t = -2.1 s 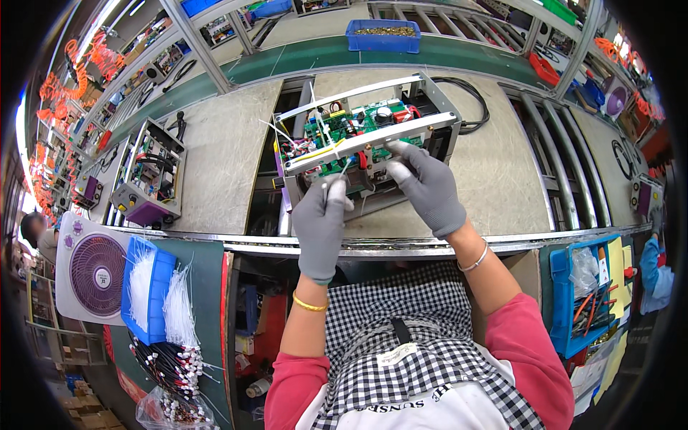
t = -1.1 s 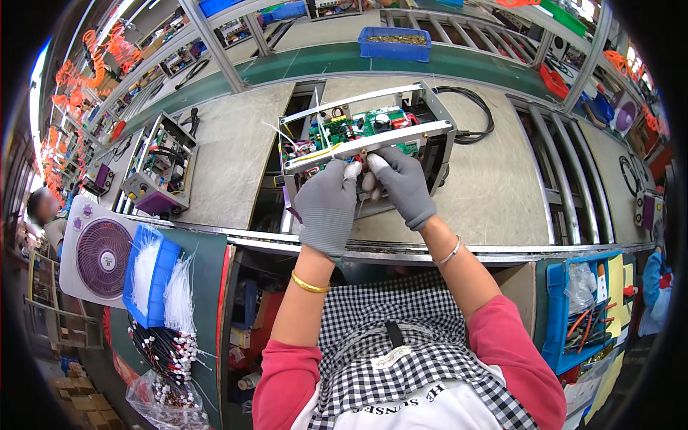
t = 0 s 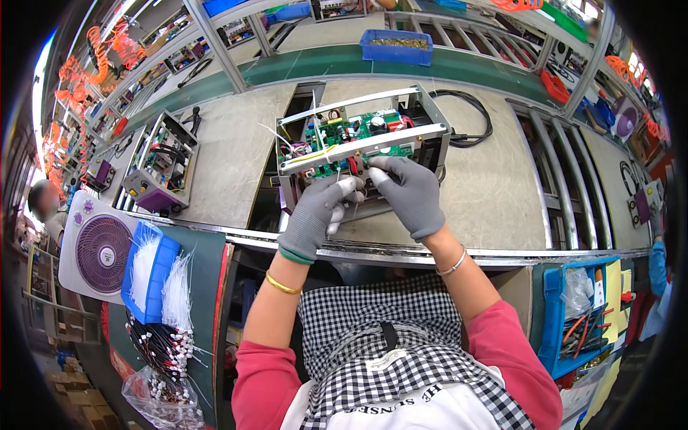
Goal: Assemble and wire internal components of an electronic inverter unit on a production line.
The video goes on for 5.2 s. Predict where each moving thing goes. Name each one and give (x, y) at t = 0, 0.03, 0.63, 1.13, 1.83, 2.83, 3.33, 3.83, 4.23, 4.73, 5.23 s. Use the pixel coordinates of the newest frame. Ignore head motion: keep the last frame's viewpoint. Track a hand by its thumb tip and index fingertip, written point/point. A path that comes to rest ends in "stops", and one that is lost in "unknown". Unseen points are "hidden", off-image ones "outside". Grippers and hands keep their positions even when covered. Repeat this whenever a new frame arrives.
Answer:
open grey and purple inverter unit: (363, 150) (363, 150) (363, 150) (363, 150) (363, 150) (368, 154) (362, 151) (438, 162) (535, 185) (562, 187) (562, 187)
open grey and purple inverter unit: (161, 164) (161, 164) (161, 164) (161, 164) (161, 164) (161, 164) (161, 164) (161, 164) (160, 165) (174, 165) (231, 155)
beige pallet board: (443, 181) (443, 181) (443, 181) (443, 181) (443, 181) (443, 181) (443, 181) (436, 161) (507, 156) (518, 143) (518, 143)
beige pallet board: (220, 161) (220, 161) (220, 161) (220, 161) (220, 161) (220, 161) (220, 161) (220, 161) (223, 161) (243, 163) (303, 161)
coiled black power cord: (192, 118) (192, 118) (192, 118) (192, 118) (192, 118) (192, 118) (192, 118) (192, 118) (192, 118) (192, 118) (233, 118)
left hand: (351, 180)/(359, 190) (352, 180)/(359, 190) (356, 172)/(361, 182) (352, 176)/(362, 180) (360, 178)/(364, 182) (366, 177)/(372, 174) (357, 216)/(363, 210) (224, 196)/(223, 190) (186, 195)/(185, 189) (206, 196)/(205, 194) (309, 210)/(312, 200)
right hand: (380, 171)/(379, 161) (381, 173)/(380, 163) (375, 188)/(378, 180) (373, 184)/(377, 177) (371, 189)/(372, 181) (368, 180)/(369, 179) (359, 153)/(361, 139) (477, 166)/(481, 147) (591, 202)/(596, 187) (504, 195)/(501, 179) (400, 220)/(397, 209)

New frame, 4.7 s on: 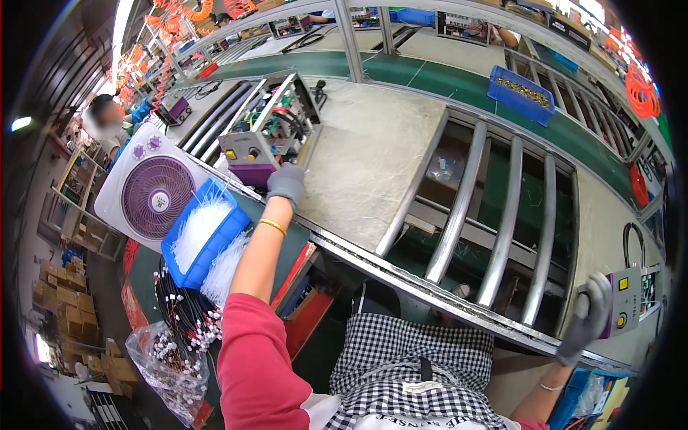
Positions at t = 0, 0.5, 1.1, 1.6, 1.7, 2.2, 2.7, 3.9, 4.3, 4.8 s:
open grey and purple inverter unit: (270, 133) (355, 156) (494, 204) (535, 231) (535, 236) stops
beige pallet board: (346, 159) (417, 185) (481, 208) stops
coiled black power cord: (316, 95) (367, 114) (433, 145) (433, 136) (433, 136) (400, 151) (398, 136) (449, 148) (438, 159) (444, 167)
white cable tie: hidden hidden hidden hidden hidden hidden hidden (437, 123) (424, 137) (432, 122)
left hand: (296, 179)/(295, 176) (415, 242)/(419, 233) (439, 117)/(438, 120) (461, 216)/(464, 206) (444, 216)/(447, 207) (389, 137)/(370, 129) (370, 123)/(368, 125) (433, 149)/(432, 121) (432, 137)/(429, 122) (433, 147)/(426, 120)
right hand: (587, 298)/(592, 283) (503, 290)/(506, 280) (535, 265)/(514, 257) (605, 239)/(584, 230) (609, 229)/(587, 222) (658, 223)/(640, 218) (639, 215)/(623, 215) (442, 123)/(430, 109) (426, 146)/(424, 152) (435, 122)/(440, 114)

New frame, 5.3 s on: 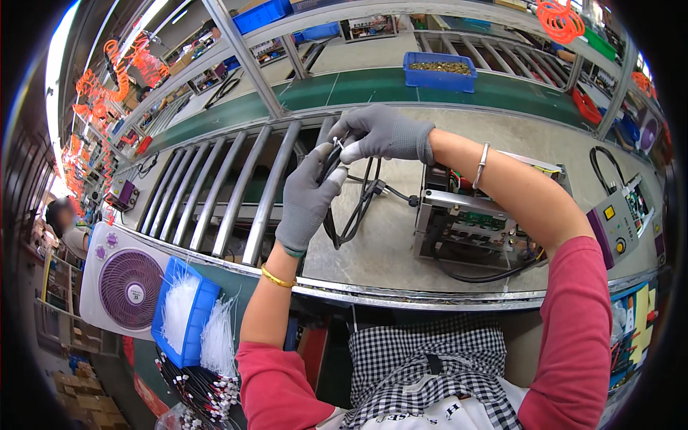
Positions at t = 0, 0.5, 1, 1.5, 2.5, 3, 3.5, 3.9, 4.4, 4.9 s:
coiled black power cord: (350, 193) (352, 194) (350, 162) (416, 131) (411, 148) stops
bunch of white cable ties: hidden hidden hidden hidden hidden (172, 321) (145, 322) (120, 333) (178, 313) (390, 325)
white cable tie: (338, 143) (337, 149) (353, 112) hidden hidden hidden hidden hidden hidden hidden
left hand: (346, 171)/(334, 147) (346, 164)/(337, 143) (356, 115)/(350, 98) (365, 144)/(363, 126) (172, 331)/(169, 328) (166, 326)/(163, 323) (146, 317)/(152, 308) (124, 325)/(127, 319) (194, 323)/(184, 304) (400, 337)/(412, 333)
right hand: (344, 160)/(336, 138) (344, 146)/(343, 142) (372, 125)/(365, 116) (458, 83)/(454, 74) (214, 338)/(212, 333) (177, 323)/(174, 314) (196, 338)/(188, 327) (211, 349)/(211, 346) (176, 315)/(179, 311) (401, 327)/(398, 316)

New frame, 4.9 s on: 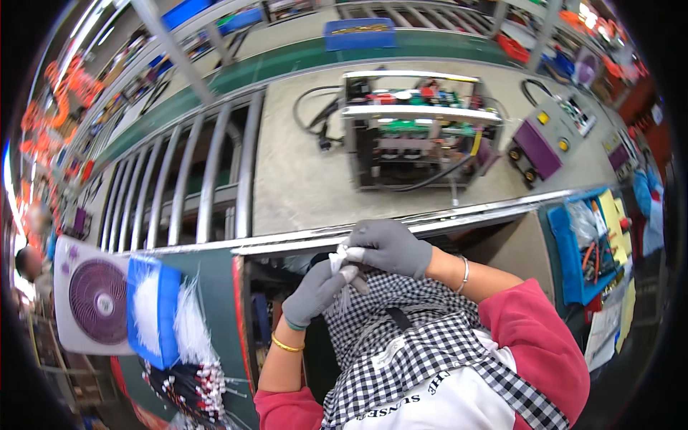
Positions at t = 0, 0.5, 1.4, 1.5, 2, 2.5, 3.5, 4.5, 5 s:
bunch of white cable ties: (341, 259) (366, 211) (342, 138) (343, 139) (394, 206) (421, 191) (438, 98) (470, 73) (463, 69)
left hand: (354, 268)/(366, 265) (387, 206)/(387, 201) (354, 137)/(325, 109) (354, 139)/(328, 108) (391, 206)/(394, 188) (427, 193)/(423, 182) (456, 106)/(448, 107) (466, 74)/(467, 67) (475, 77)/(461, 93)
right hand: (352, 256)/(347, 248) (440, 213)/(434, 197) (400, 219)/(401, 217) (410, 226)/(410, 222) (432, 194)/(436, 180) (439, 175)/(449, 165) (467, 161)/(454, 171) (487, 148)/(485, 153) (482, 88)/(481, 82)

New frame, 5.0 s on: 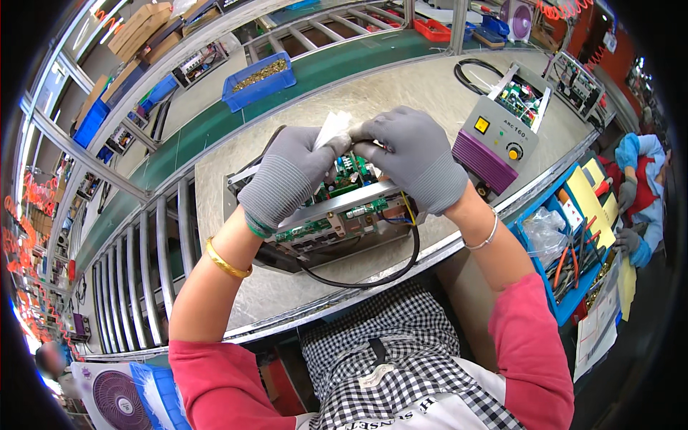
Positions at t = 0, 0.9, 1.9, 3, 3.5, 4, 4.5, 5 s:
bunch of white cable ties: (331, 131) (307, 178) (313, 179) (345, 125) (335, 142) (308, 183) (315, 184) (318, 179)
left hand: (348, 137)/(338, 164) (294, 183)/(306, 158) (295, 187)/(305, 158) (348, 133)/(332, 136) (324, 152)/(318, 141) (293, 190)/(301, 168) (298, 190)/(305, 166) (300, 187)/(306, 165)
right hand: (362, 148)/(361, 137) (384, 155)/(391, 153) (386, 162)/(393, 157) (356, 148)/(360, 131) (381, 156)/(379, 149) (386, 166)/(397, 159) (387, 160)/(396, 155) (392, 160)/(399, 151)

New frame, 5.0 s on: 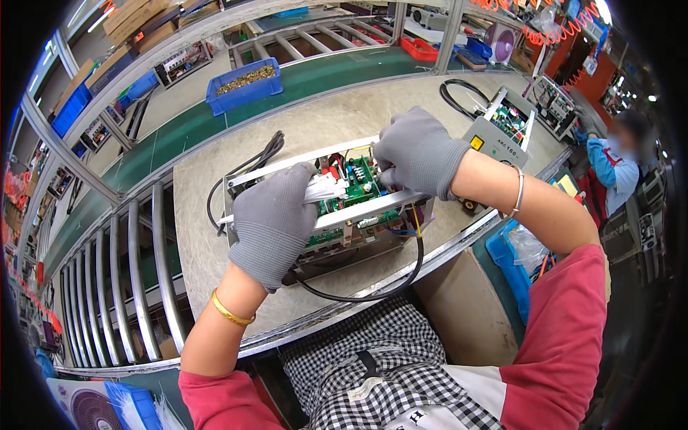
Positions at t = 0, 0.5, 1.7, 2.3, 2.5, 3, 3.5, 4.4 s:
bunch of white cable ties: (326, 188) (324, 187) (384, 154) (399, 157) (395, 148) (395, 157) (393, 154) hidden
white cable tie: hidden hidden hidden hidden (403, 143) (430, 92) (396, 131) hidden
left hand: (306, 195)/(313, 173) (306, 193)/(313, 171) (376, 163)/(366, 149) (390, 178)/(376, 167) (395, 174)/(378, 170) (394, 170)/(380, 166) (390, 167)/(377, 164) (395, 156)/(375, 154)
right hand: (394, 173)/(401, 164) (396, 175)/(399, 158) (407, 176)/(407, 162) (420, 158)/(412, 146) (416, 144)/(413, 132) (461, 61)/(452, 59) (398, 112)/(395, 115) (400, 174)/(398, 168)

